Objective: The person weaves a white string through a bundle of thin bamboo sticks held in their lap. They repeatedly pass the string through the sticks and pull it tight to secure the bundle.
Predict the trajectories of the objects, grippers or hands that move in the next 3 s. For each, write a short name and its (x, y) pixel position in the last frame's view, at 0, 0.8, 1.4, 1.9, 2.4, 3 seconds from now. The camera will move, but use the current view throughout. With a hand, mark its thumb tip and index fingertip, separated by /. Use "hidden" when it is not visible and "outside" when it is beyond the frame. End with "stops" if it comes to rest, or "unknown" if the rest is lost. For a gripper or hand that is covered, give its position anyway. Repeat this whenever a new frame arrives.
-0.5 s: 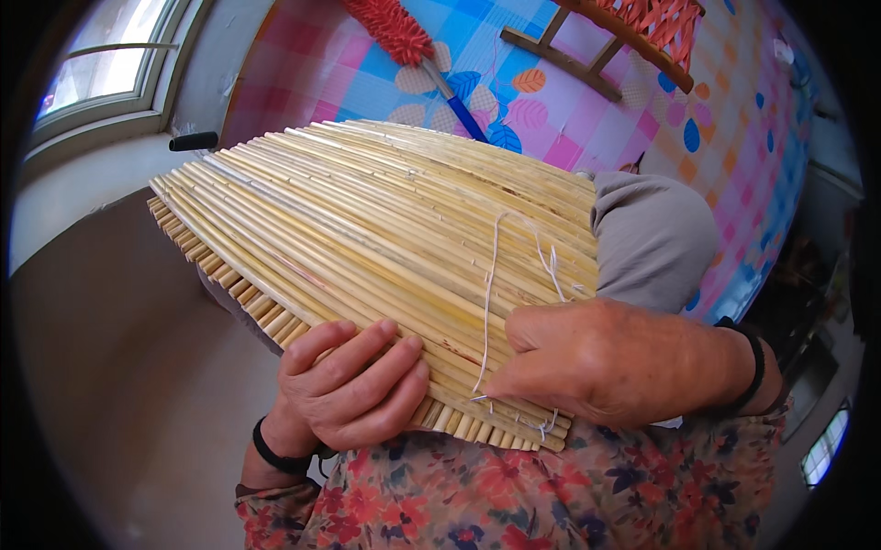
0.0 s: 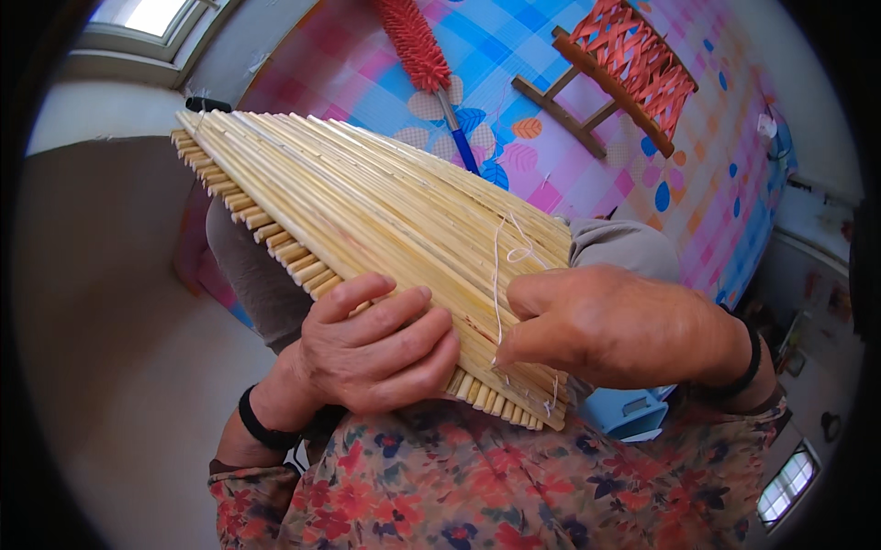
bamboo stick panel: (399, 241) (423, 142) (407, 153) (437, 210) (400, 231) (409, 221)
needle with white string: (497, 305) hidden hidden (516, 334) (427, 362) (428, 365)
left hand: (440, 347)/(447, 335) (582, 226)/(569, 172) (521, 240)/(518, 226) (455, 314)/(472, 307) (355, 354)/(387, 304) (389, 374)/(399, 303)
right hand: (549, 363)/(535, 353) (664, 180)/(638, 149) (645, 279)/(634, 229) (540, 362)/(538, 326) (462, 371)/(461, 360) (467, 372)/(443, 364)

